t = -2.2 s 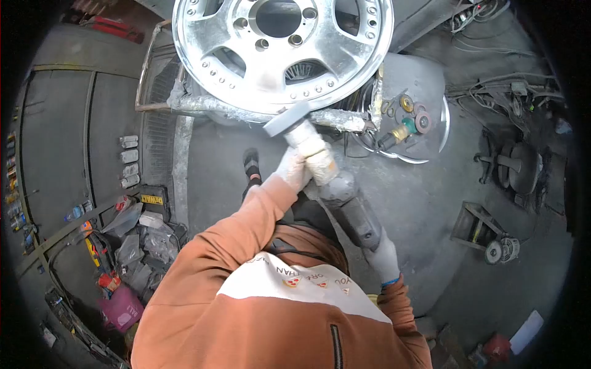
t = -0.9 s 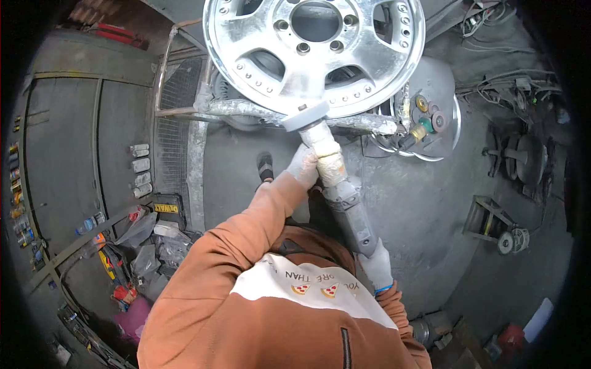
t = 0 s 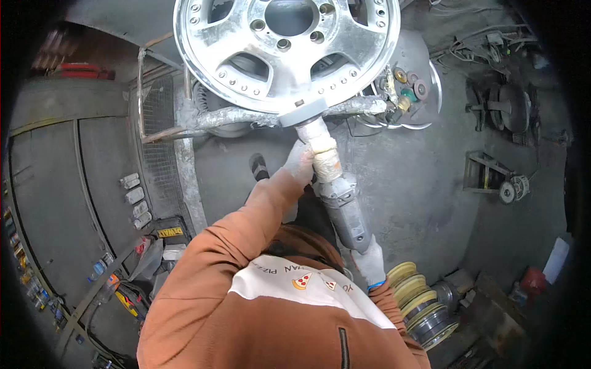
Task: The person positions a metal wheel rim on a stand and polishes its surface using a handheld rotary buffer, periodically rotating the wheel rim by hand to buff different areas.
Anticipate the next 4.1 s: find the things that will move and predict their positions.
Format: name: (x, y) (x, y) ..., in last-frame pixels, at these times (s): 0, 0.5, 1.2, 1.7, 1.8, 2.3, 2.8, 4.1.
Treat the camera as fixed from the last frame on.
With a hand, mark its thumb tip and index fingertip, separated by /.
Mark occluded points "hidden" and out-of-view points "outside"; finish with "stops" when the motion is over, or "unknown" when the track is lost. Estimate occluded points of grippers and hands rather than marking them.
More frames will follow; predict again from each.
gray handheld rotary buffer: (336, 190) (312, 183) (287, 178) (337, 191) (322, 188) (320, 182) (313, 174) (249, 172)
left hand: (327, 141)/(328, 138) (295, 135)/(300, 131) (255, 137)/(265, 131) (323, 149)/(324, 142) (301, 142)/(306, 139) (296, 141)/(302, 134) (277, 138)/(287, 128) (197, 181)/(198, 167)
right hand: (353, 249)/(360, 236) (334, 240)/(341, 226) (322, 228)/(326, 211) (353, 242)/(362, 228) (347, 239)/(354, 220) (349, 227)/(356, 208) (349, 217)/(356, 196) outside

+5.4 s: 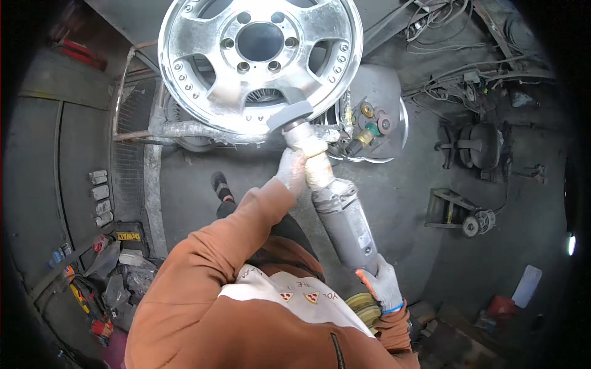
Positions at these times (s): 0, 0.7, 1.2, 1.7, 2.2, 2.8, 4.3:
gray handheld rotary buffer: (334, 195) (319, 196) (375, 166) (354, 178) (356, 179) (263, 206) (249, 206)
left hand: (318, 145)/(319, 143) (298, 147)/(302, 145) (354, 114)/(355, 115) (326, 134)/(335, 136) (329, 128)/(338, 130) (256, 151)/(260, 151) (247, 146)/(259, 153)
right hand: (359, 272)/(364, 260) (353, 273)/(361, 259) (408, 251)/(416, 235) (399, 259)/(411, 245) (388, 264)/(402, 251) (276, 295)/(296, 285) (247, 302)/(270, 295)

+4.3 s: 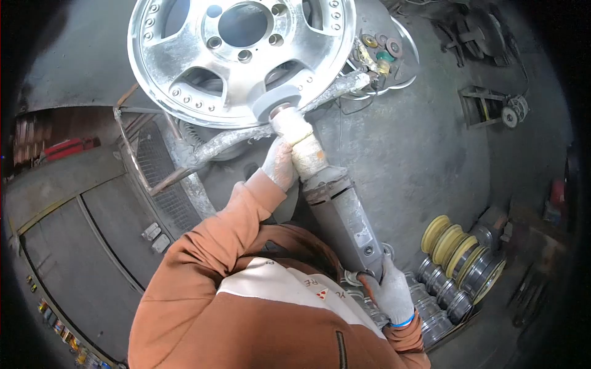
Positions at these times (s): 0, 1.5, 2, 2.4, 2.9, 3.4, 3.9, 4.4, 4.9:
gray handheld rotary buffer: (326, 185) (330, 174) (349, 174) (367, 166) (335, 171) (341, 167) (376, 151) (325, 166) (368, 152)
left hand: (293, 129)/(306, 129) (293, 120)/(307, 122) (322, 126)/(326, 123) (345, 124)/(341, 120) (308, 135)/(308, 132) (302, 131)/(302, 128) (347, 116)/(347, 111) (286, 137)/(285, 131) (342, 128)/(338, 119)
right hand: (362, 277)/(379, 260) (384, 285)/(402, 269) (389, 259)/(395, 241) (396, 222)/(396, 208) (377, 216)/(378, 204) (389, 211)/(389, 199) (415, 200)/(415, 186) (377, 202)/(376, 190) (407, 187)/(404, 175)

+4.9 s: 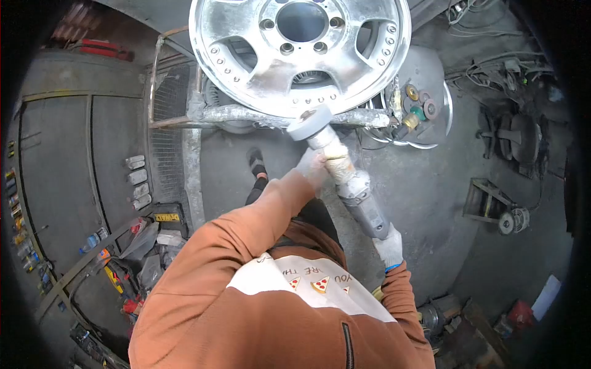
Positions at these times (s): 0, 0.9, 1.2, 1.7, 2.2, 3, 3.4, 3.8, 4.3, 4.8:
gray handheld rotary buffer: (354, 186) (353, 183) (319, 173) (380, 185) (308, 174) (278, 176) (220, 172) (238, 163) (251, 169) (226, 173)
silver metal wheel rim: (301, 21) (301, 21) (301, 21) (301, 21) (301, 21) (301, 21) (301, 21) (309, 35) (306, 34) (301, 21)
left hand: (339, 152)/(340, 143) (336, 152)/(338, 139) (290, 140)/(292, 130) (365, 151)/(364, 144) (278, 138)/(283, 133) (244, 135)/(249, 129) (178, 153)/(191, 140) (187, 165)/(194, 149) (202, 176)/(205, 161) (178, 162)/(186, 147)
right hand: (375, 236)/(378, 224) (378, 225)/(382, 209) (354, 212)/(357, 200) (400, 227)/(404, 214) (347, 217)/(349, 202) (325, 230)/(327, 209) (360, 124)/(358, 128) (392, 72)/(393, 67) outside (283, 199)/(292, 181)

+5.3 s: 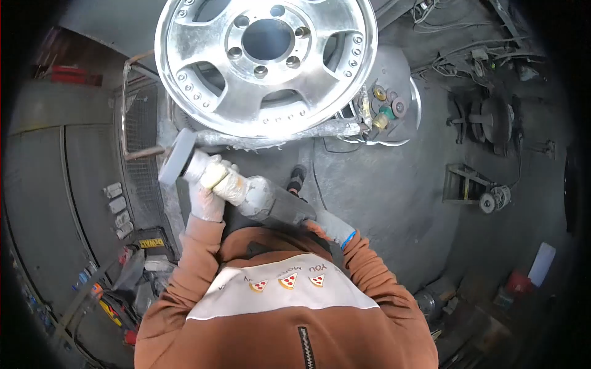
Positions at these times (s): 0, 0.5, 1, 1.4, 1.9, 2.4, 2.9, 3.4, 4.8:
gray handheld rotary buffer: (258, 198) (367, 184) (365, 189) (359, 191) (351, 193) (371, 185) (374, 182) (325, 202) (267, 213)
left hand: (208, 169)/(216, 158) (345, 140)/(346, 135) (347, 142)/(348, 138) (335, 145)/(337, 143) (316, 148)/(322, 146) (342, 132)/(352, 134) (340, 126)/(354, 128) (298, 145)/(312, 151) (253, 153)/(266, 158)
right hand: (306, 222)/(303, 220) (401, 232)/(395, 227) (396, 238)/(392, 235) (390, 238)/(392, 235) (395, 253)/(396, 249) (409, 259)/(405, 248) (416, 260)/(413, 248) (356, 292)/(360, 275) (287, 300)/(296, 291)

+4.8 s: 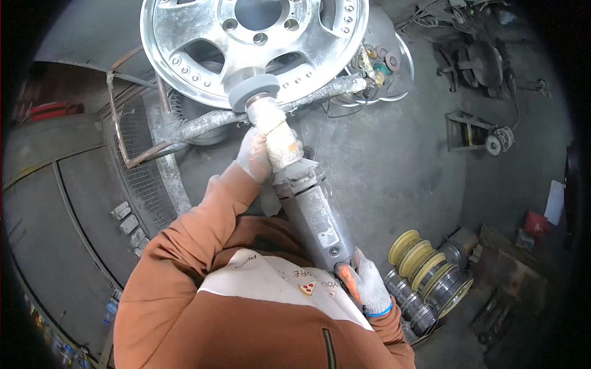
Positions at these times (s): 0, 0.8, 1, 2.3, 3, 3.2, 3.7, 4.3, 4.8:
gray handheld rotary buffer: (299, 179) (323, 171) (314, 170) (337, 168) (348, 165) (323, 166) (353, 153) (329, 161) (393, 126)
left hand: (270, 120)/(284, 123) (293, 126)/(297, 125) (284, 127)/(292, 129) (319, 126)/(315, 122) (328, 127)/(323, 121) (298, 134)/(297, 124) (335, 119)/(331, 111) (301, 126)/(301, 119) (376, 95)/(373, 89)
right hand: (338, 268)/(343, 257) (362, 214)/(361, 205) (356, 216)/(353, 205) (369, 201)/(366, 191) (376, 195)/(369, 190) (357, 196)/(357, 185) (383, 183)/(385, 176) (367, 191)/(368, 185) (422, 150)/(421, 149)

